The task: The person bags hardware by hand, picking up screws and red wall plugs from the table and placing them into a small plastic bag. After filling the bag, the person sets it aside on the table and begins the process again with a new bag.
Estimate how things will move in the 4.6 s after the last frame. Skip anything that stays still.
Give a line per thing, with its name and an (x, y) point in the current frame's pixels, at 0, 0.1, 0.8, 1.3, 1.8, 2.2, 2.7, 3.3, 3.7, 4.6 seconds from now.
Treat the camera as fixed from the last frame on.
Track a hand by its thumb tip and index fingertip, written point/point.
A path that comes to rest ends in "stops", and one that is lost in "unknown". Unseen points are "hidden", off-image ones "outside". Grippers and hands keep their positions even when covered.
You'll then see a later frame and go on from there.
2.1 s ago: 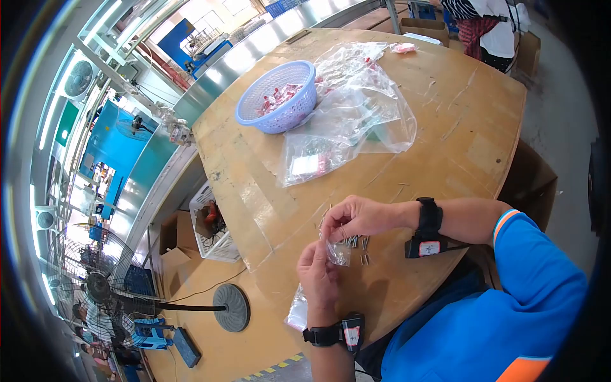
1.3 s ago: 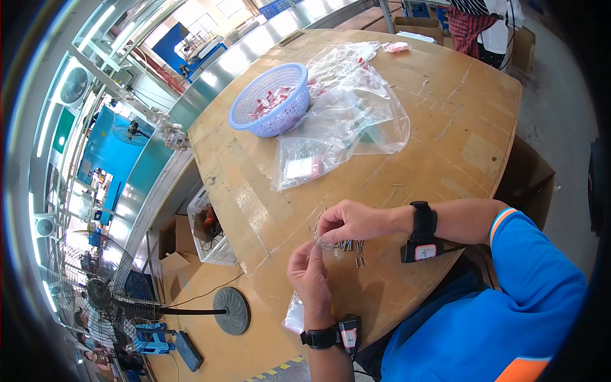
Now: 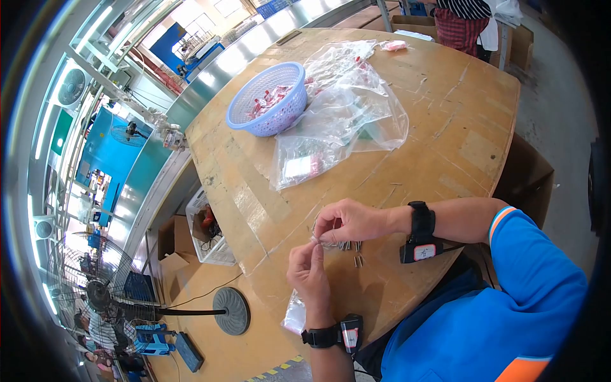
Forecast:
small clear plastic bag: (326, 245) (328, 246) (326, 245) (326, 250) (333, 249) (334, 249) (342, 256) (331, 243) (337, 246) (336, 250)
red wall plug: hidden hidden hidden hidden hidden hidden hidden hidden (351, 224) (323, 245)
left hand: (320, 244)/(318, 244) (322, 246)/(321, 248) (326, 247)/(320, 245) (322, 251)/(320, 255) (338, 251)/(329, 243) (330, 251)/(324, 252) (337, 252)/(338, 253) (318, 248)/(322, 250) (328, 251)/(326, 250) (332, 252)/(327, 248)
right hand: (324, 241)/(321, 238) (323, 241)/(322, 238) (326, 243)/(326, 239) (331, 249)/(333, 242) (332, 236)/(333, 231) (328, 242)/(331, 242) (328, 255)/(331, 249) (350, 216)/(345, 209) (363, 228)/(359, 227) (332, 249)/(325, 246)

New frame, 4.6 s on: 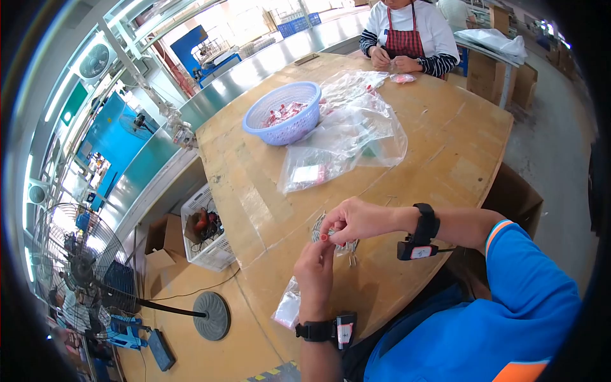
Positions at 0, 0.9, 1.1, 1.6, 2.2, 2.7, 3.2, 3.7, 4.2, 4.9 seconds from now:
small clear plastic bag: (335, 244) (338, 241) (339, 243) (334, 241) (330, 241) (326, 241) (330, 241) (321, 240) (323, 234) (325, 234)
left hand: (331, 246)/(327, 242) (328, 244)/(327, 242) (329, 244)/(328, 241) (326, 241)/(323, 240) (323, 241)/(320, 241) (318, 240)/(316, 240) (326, 241)/(326, 242) (306, 240)/(310, 242) (322, 241)/(313, 234) (317, 245)/(316, 242)
right hand: (333, 240)/(326, 239) (328, 219)/(326, 220) (325, 230)/(323, 224) (323, 228)/(321, 226) (323, 235)/(324, 233) (327, 239)/(325, 235) (333, 242)/(332, 239) (330, 239)/(331, 238) (329, 233)/(329, 232) (330, 232)/(330, 233)

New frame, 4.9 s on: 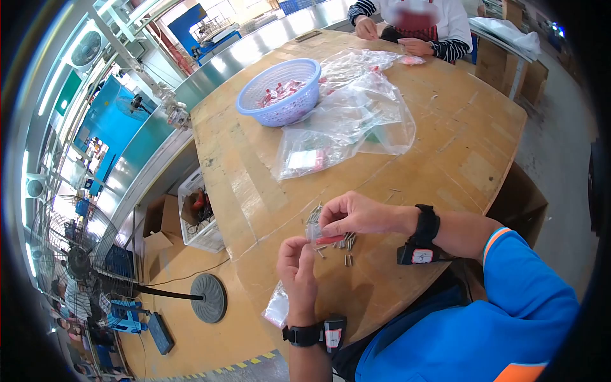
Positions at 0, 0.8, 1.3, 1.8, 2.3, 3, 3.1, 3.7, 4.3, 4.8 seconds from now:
small clear plastic bag: (319, 235) (309, 236) (305, 237) (298, 237) (301, 237) (305, 237) (305, 236) (306, 237) (321, 241) (319, 241)
red wall plug: (330, 240) (314, 241) (309, 242) (303, 239) (305, 240) (308, 240) (308, 240) (308, 241) (317, 242) (325, 244)
left hand: (310, 246)/(308, 242) (298, 243)/(299, 246) (295, 242)/(296, 245) (290, 241)/(291, 243) unknown
right hand: (323, 234)/(324, 234) (359, 226)/(361, 221) (352, 261)/(339, 259) (356, 260)/(344, 258) (356, 261)/(356, 253) (341, 251)/(345, 245) (342, 252)/(346, 247) (356, 259)/(354, 251) (316, 235)/(317, 228) (321, 234)/(318, 226)

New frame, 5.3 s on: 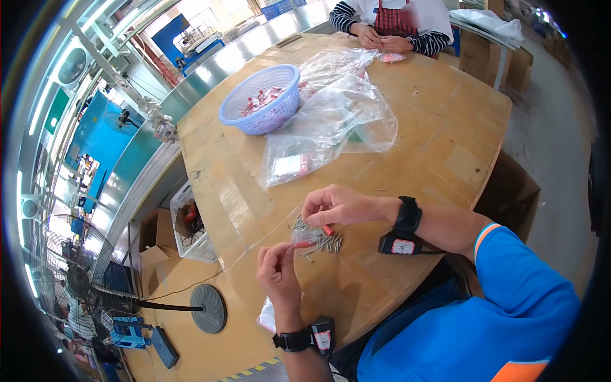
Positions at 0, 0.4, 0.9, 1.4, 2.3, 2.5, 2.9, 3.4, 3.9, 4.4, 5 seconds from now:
small clear plastic bag: (305, 240) (302, 238) (305, 237) (309, 240) (310, 246) (310, 248) (310, 243) (314, 244) (316, 221) (311, 244) (311, 225)
red wall plug: (303, 244) (302, 243) (311, 241) (313, 245) (312, 246) (312, 246) (312, 247) (313, 238) (315, 228) stops
left hand: (290, 248)/(289, 247) (284, 246)/(285, 245) (295, 245)/(295, 245) (298, 244)/(300, 245) (303, 247)/(303, 251) (299, 248)/(299, 253) (298, 249)/(299, 252) (302, 248)/(303, 247) (291, 246)/(293, 248) (301, 245)/(302, 247) (268, 251)/(271, 247)
right hand: (310, 223)/(308, 222) (310, 226)/(306, 226) (307, 234)/(306, 234) (305, 235)/(305, 236) (305, 242)/(308, 241) (302, 237)/(307, 239) (305, 228)/(311, 230) (308, 239)/(311, 241) (309, 209)/(309, 216) (303, 241)/(305, 244) (295, 211)/(304, 215)

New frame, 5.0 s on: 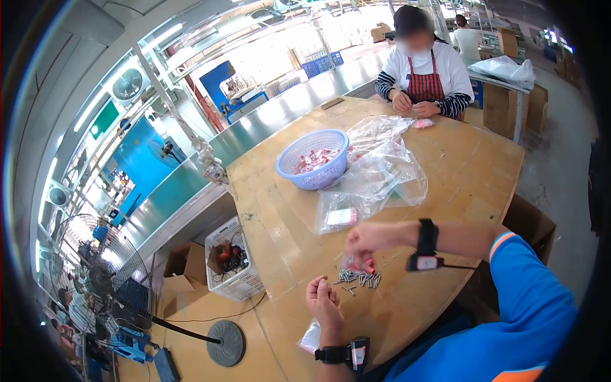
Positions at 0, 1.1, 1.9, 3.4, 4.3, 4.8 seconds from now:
small clear plastic bag: hidden (346, 288) (348, 273) (352, 279) stops
left hand: (322, 279)/(324, 277) (315, 280)/(326, 263) (340, 276)/(341, 276) (344, 276)/(344, 283) (348, 279)/(344, 284) (351, 279)/(347, 278)
right hand: (347, 250)/(353, 254) (348, 294)/(346, 285) (351, 267)/(348, 265) (349, 274)/(348, 275) (351, 277)/(350, 275) (352, 275)/(353, 273)

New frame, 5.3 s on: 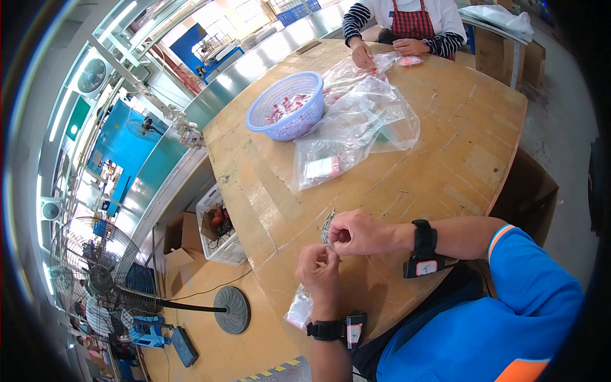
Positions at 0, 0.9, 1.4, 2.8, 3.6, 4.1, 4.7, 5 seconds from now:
small clear plastic bag: (331, 248) (336, 250) (334, 247) (358, 271) (327, 242) (320, 238) (324, 240) (329, 240)
left hand: (329, 246)/(328, 249) (308, 251)/(305, 248) (336, 248)/(328, 244) (336, 262)/(339, 263) (316, 248)/(317, 253) (311, 247)/(312, 250) (309, 246)/(315, 251) (316, 248)/(316, 251)
right hand: (333, 245)/(336, 240) (339, 245)/(339, 244) (338, 240)/(337, 243) (348, 255)/(345, 261) (339, 250)/(348, 250) (330, 234)/(331, 237) (332, 247)/(329, 247) (342, 235)/(342, 232)

